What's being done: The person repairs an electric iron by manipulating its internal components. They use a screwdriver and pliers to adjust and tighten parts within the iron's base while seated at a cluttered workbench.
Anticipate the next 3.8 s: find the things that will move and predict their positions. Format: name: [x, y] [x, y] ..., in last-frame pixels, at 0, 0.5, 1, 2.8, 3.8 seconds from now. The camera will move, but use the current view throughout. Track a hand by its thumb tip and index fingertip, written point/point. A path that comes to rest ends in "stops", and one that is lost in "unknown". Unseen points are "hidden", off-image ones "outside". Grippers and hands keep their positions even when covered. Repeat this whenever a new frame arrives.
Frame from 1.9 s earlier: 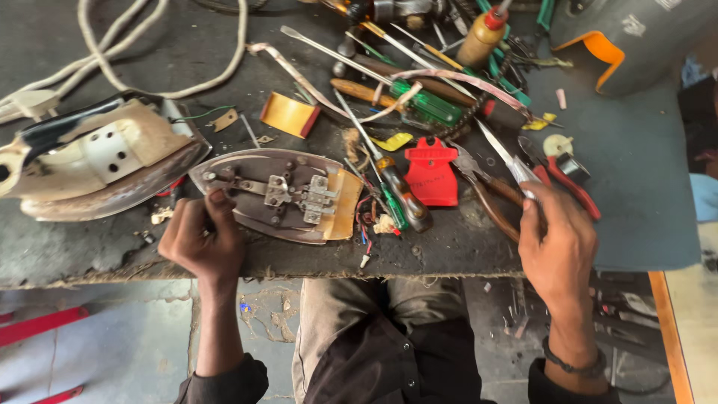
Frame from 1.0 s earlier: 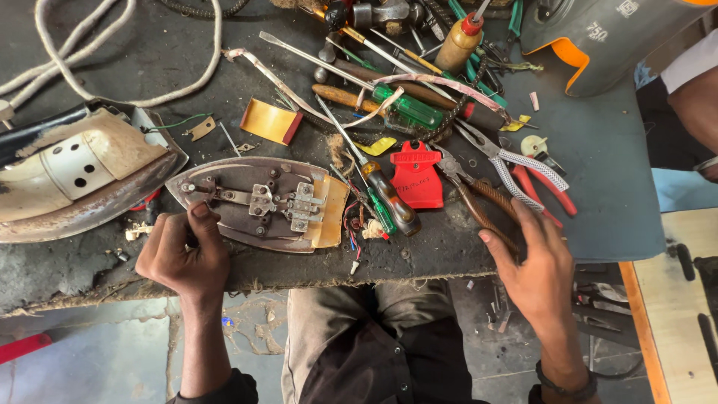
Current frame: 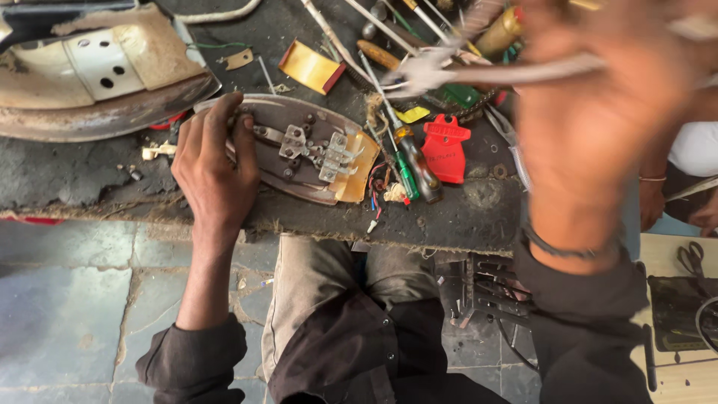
brown-handled combination pliers: [471, 70] [318, 86] [323, 95] hidden [323, 84]
left hand: [242, 116]/[236, 98] [252, 125]/[240, 99] [255, 123]/[242, 108] [254, 123]/[251, 114] [270, 123]/[258, 116]
right hand: [591, 46]/[594, 59] [314, 17]/[328, 39] [314, 14]/[318, 31] unknown

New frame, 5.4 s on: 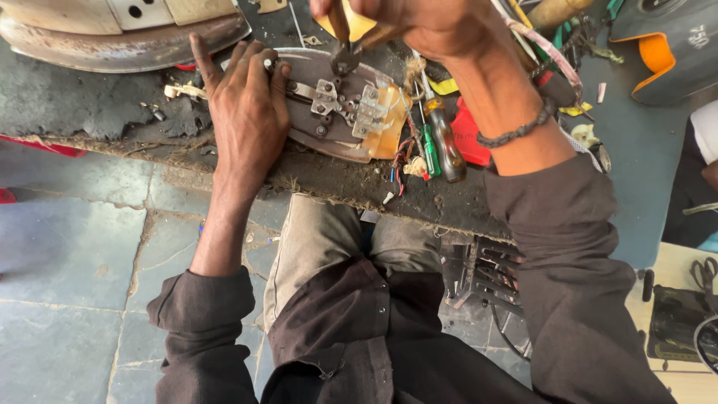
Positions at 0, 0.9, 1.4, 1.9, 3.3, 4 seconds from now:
brown-handled combination pliers: [348, 47] [354, 29] [359, 17] [373, 29] hidden [574, 61]
left hand: [275, 65]/[269, 59] [276, 65]/[267, 55] [283, 61]/[273, 49] [283, 64]/[274, 51] [281, 61]/[278, 52] [277, 56]/[266, 37]

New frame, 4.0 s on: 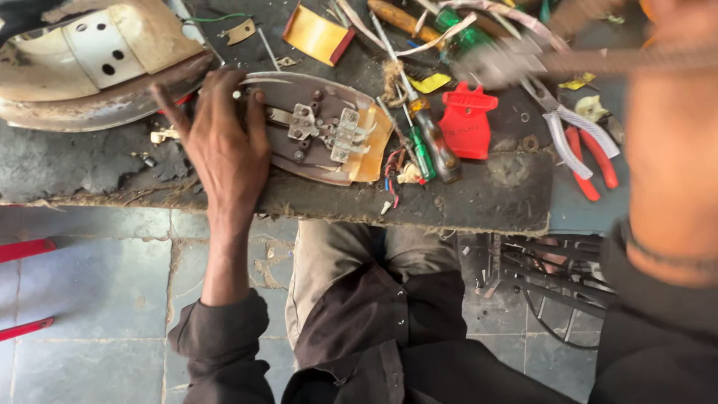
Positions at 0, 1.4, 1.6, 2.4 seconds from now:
brown-handled combination pliers: [538, 58] [506, 203] [505, 202] [494, 193]
left hand: [252, 94]/[239, 78] [323, 94]/[307, 90] [322, 83]/[302, 88] [340, 81]/[317, 80]
right hand: [660, 105]/[627, 84] [594, 232]/[579, 229] [591, 230]/[575, 227] [553, 209]/[554, 218]

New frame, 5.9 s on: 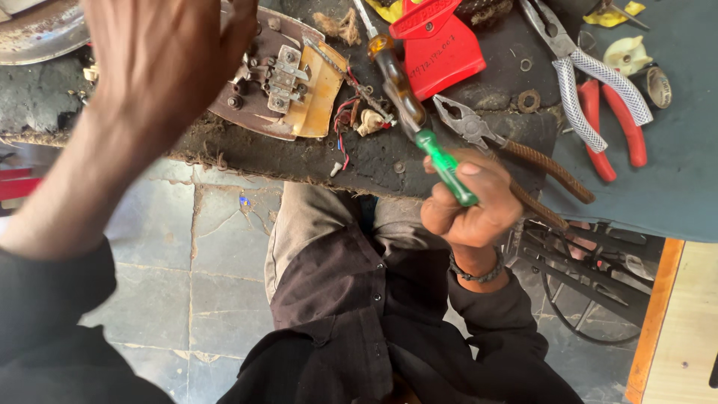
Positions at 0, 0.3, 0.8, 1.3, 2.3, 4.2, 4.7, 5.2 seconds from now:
small green-handled screwdriver: [430, 146] [439, 143] [440, 139] [441, 136] [467, 108] hidden hidden hidden
left hand: [239, 13]/[217, 11] [339, 159]/[321, 148] [357, 160]/[326, 135] [340, 158]/[347, 118] [238, 104]/[229, 90] [252, 71]/[250, 66] [258, 70]/[253, 63] [263, 76]/[257, 70]
right hand: [437, 184]/[469, 161] [454, 184]/[492, 164] [457, 176]/[486, 161] [464, 176]/[491, 159] [458, 142]/[484, 146] unknown

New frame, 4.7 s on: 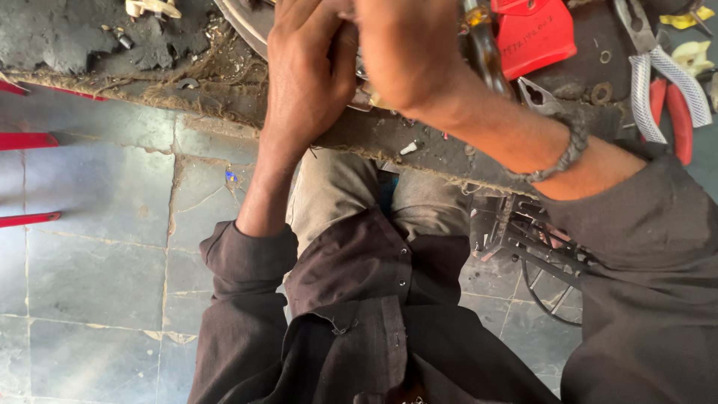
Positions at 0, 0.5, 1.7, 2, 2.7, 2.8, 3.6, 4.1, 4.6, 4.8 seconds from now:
left hand: [348, 25]/[349, 16] [354, 33]/[353, 25] [366, 45]/[372, 18] [367, 47]/[373, 19] [364, 44]/[369, 6] [364, 45]/[369, 11] [342, 51]/[355, 31] [341, 34]/[352, 17] stops
right hand: outside/[352, 26] [361, 2]/[404, 24] outside/[430, 26] outside/[431, 22] outside/[418, 37] outside/[414, 39] outside outside outside outside

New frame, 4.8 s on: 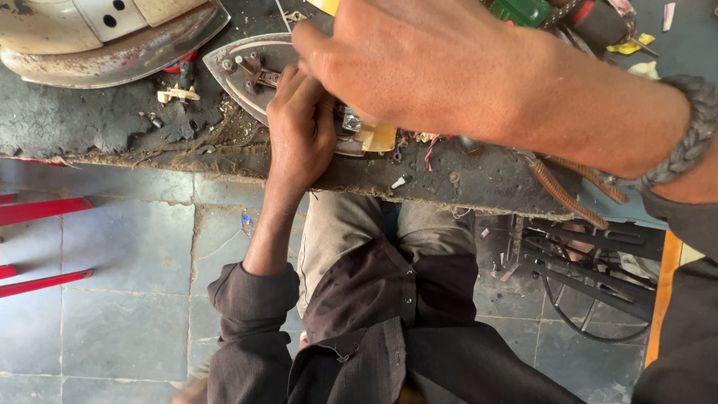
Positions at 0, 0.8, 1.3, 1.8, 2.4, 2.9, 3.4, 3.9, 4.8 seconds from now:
small green-handled screwdriver: hidden hidden hidden hidden [339, 36] [379, 33] [416, 31] [537, 142] [513, 141]
left hand: [326, 95]/[333, 85] [339, 86]/[337, 69] [337, 88]/[337, 70] [340, 86]/[334, 69] [336, 89]/[334, 71] [337, 94]/[335, 73] [340, 88]/[345, 72] [331, 85]/[343, 71] [349, 113]/[350, 101]
right hand: [341, 67]/[326, 33] [330, 65]/[342, 35] [334, 66]/[348, 38] [334, 70]/[347, 37] [330, 89]/[328, 40] [342, 96]/[333, 48] [436, 73]/[394, 57] [531, 154]/[530, 149] [511, 153]/[512, 145]

